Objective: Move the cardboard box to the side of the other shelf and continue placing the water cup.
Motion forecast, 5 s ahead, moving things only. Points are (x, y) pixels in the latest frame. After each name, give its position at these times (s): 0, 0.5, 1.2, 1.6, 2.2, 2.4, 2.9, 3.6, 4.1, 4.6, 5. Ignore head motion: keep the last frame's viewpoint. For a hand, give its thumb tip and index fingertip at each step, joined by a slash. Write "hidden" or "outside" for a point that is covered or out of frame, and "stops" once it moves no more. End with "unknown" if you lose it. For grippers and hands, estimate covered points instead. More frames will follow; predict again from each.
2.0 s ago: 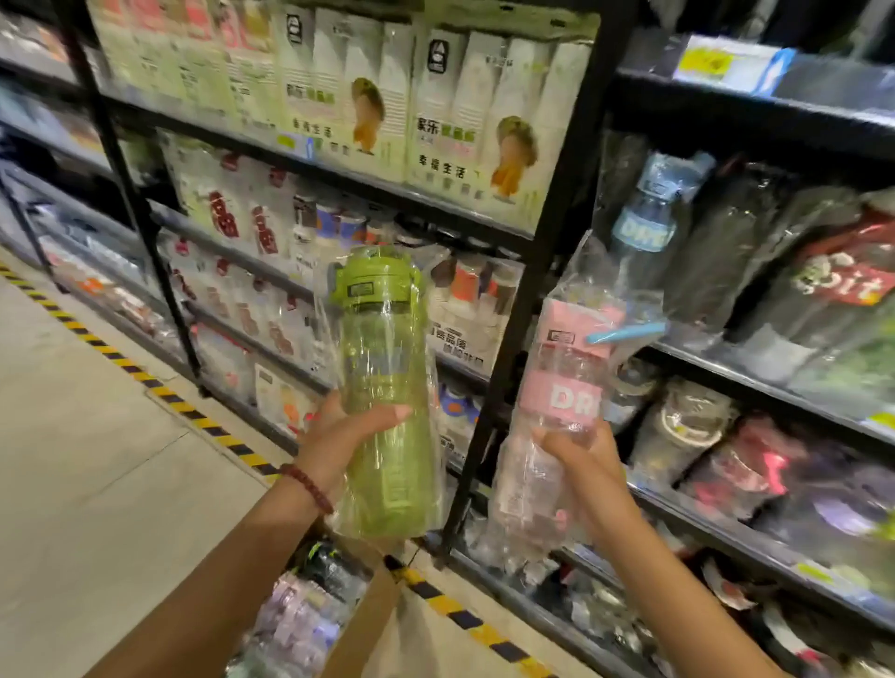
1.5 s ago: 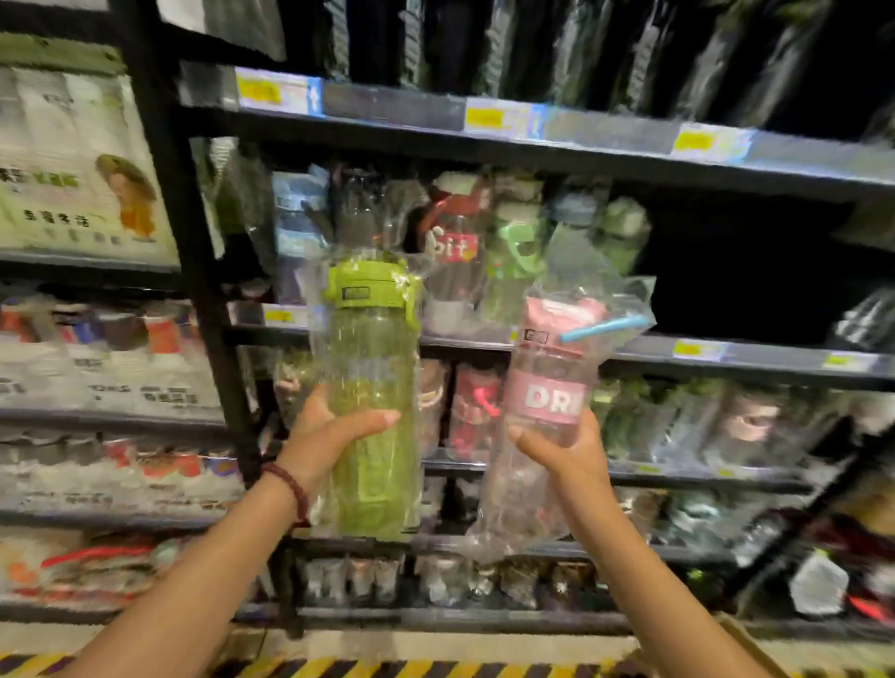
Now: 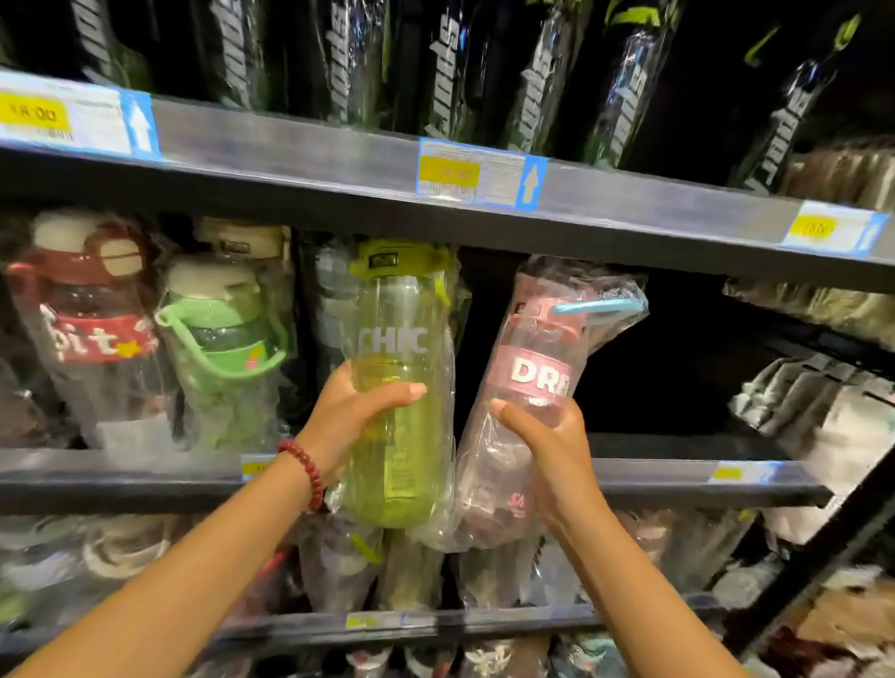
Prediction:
olive green CHIC bottle: (399, 380) (457, 358) (491, 349) (458, 355) (429, 348) (400, 349) (356, 351) (342, 349) (337, 350) (343, 361) (352, 380)
pink bottle with blue handle: (522, 405) (561, 366) (594, 352) (579, 366) (506, 361) (488, 362) (450, 364) (430, 365) (424, 365) (431, 374) (441, 384)
left hand: (434, 389)/(410, 354) (478, 371)/(433, 344) (511, 361)/(445, 338) (482, 384)/(436, 351) (462, 379)/(395, 338) (430, 391)/(374, 341) (383, 398)/(338, 348) (382, 399)/(333, 359) (370, 397)/(320, 363) (355, 406)/(294, 367) (260, 663)/(210, 637)
right hand: (489, 409)/(516, 383) (530, 360)/(548, 347) (553, 365)/(562, 358) (530, 384)/(557, 356) (463, 395)/(498, 362) (443, 399)/(482, 362) (413, 401)/(456, 362) (400, 406)/(445, 353) (398, 406)/(433, 365) (413, 417)/(446, 371) (382, 617)/(383, 560)

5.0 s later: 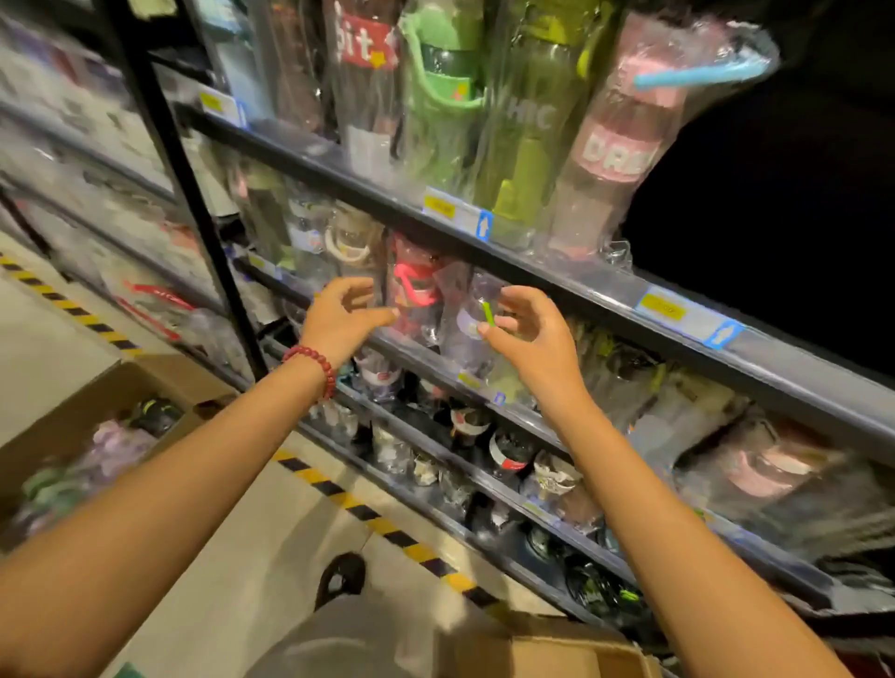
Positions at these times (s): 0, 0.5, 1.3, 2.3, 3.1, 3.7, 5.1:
clear bottle with green lid and band: (53, 496) (53, 496) (53, 496) (53, 496) (68, 500) (3, 462) outside
pink bottle with blue button and label: (123, 447) (123, 447) (123, 447) (123, 447) (125, 447) (66, 413) outside
left hand: (397, 312)/(376, 286) (150, 504)/(129, 498) outside (44, 462)/(29, 480) (90, 491)/(54, 522) (29, 454)/outside outside
right hand: (479, 325)/(497, 294) (223, 490)/(237, 455) outside (100, 431)/(111, 425) (122, 465)/(142, 439) (63, 430)/(80, 409) outside

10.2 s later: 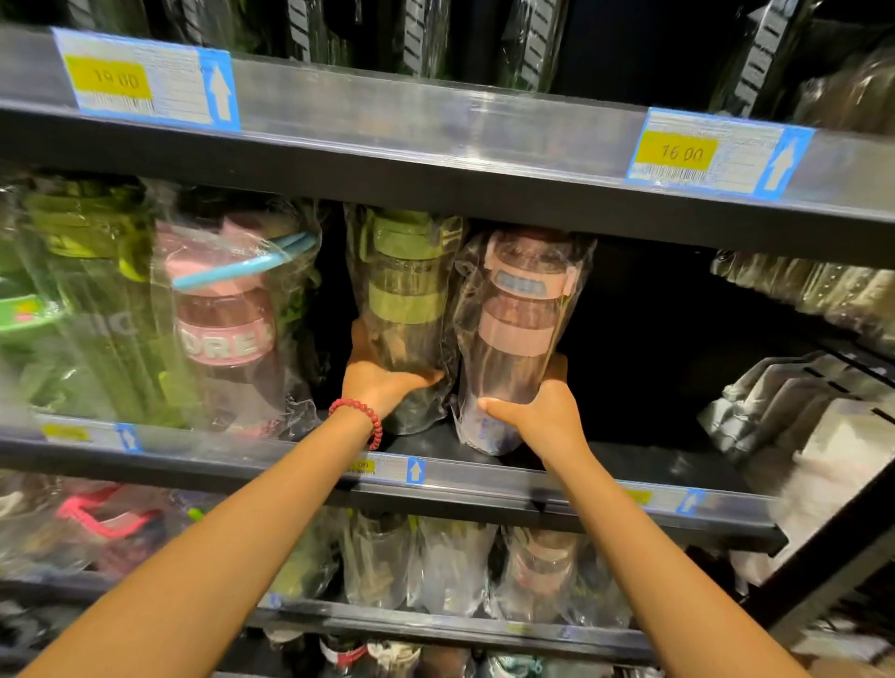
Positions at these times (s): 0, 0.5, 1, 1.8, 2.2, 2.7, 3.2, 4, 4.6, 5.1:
clear bottle with green lid and band: (406, 319) (388, 303) (381, 300) (365, 312) stops
pink bottle with blue button and label: (513, 340) (481, 318) (478, 314) (436, 345) stops
left hand: (439, 370)/(397, 352) (417, 349)/(355, 301) (413, 347)/(350, 301) outside outside unknown
right hand: (479, 397)/(520, 408) (452, 364)/(502, 337) (450, 367)/(499, 338) outside/(48, 637) outside unknown

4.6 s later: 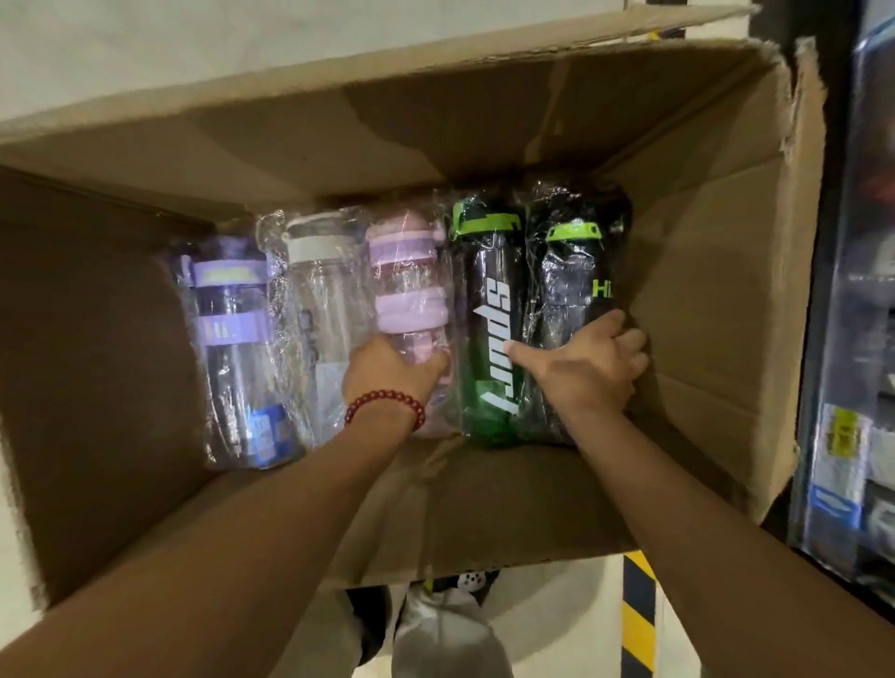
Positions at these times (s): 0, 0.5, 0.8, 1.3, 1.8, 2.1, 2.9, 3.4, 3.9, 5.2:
pink bottle with lilac band: (411, 322) (406, 327) (397, 339) (259, 405) hidden hidden hidden hidden hidden hidden
dark gray bottle with lime lid strip: (573, 319) (565, 321) (570, 339) (572, 411) hidden hidden hidden hidden hidden hidden
left hand: (442, 346)/(409, 363) (444, 356)/(392, 345) (440, 364)/(381, 349) (331, 432)/(253, 374) unknown
right hand: (507, 339)/(615, 311) (523, 350)/(603, 321) (529, 365)/(612, 324) (474, 444)/(597, 383) unknown

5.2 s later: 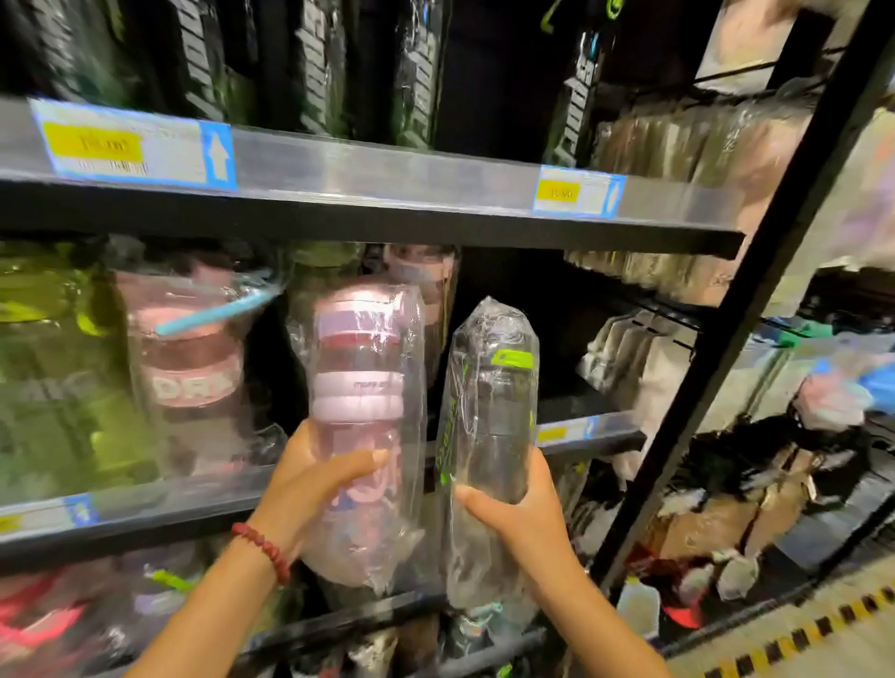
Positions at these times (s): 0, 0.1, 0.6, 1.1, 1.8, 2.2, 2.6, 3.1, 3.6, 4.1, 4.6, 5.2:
pink bottle with lilac band: (359, 433) (355, 414) (389, 371) (423, 346) (383, 356) (353, 356) (350, 356) (352, 360) (353, 372) hidden hidden hidden
dark gray bottle with lime lid strip: (494, 450) (479, 422) (492, 365) (534, 343) (495, 340) (439, 346) (438, 344) (440, 345) (444, 349) hidden hidden hidden
left hand: (388, 471)/(369, 409) (380, 443)/(359, 392) (413, 397)/(378, 355) (460, 372)/(418, 341) (414, 402)/(344, 351) (385, 409)/(323, 359) (379, 409)/(327, 374) (382, 408)/(328, 377) (287, 517)/(241, 484) unknown
right hand: (449, 491)/(493, 434) (438, 463)/(475, 409) (455, 392)/(478, 351) (508, 371)/(533, 344) (461, 378)/(493, 354) (408, 399)/(436, 368) (407, 399)/(438, 369) (414, 405)/(436, 374) (416, 483)/(416, 446) outside unknown

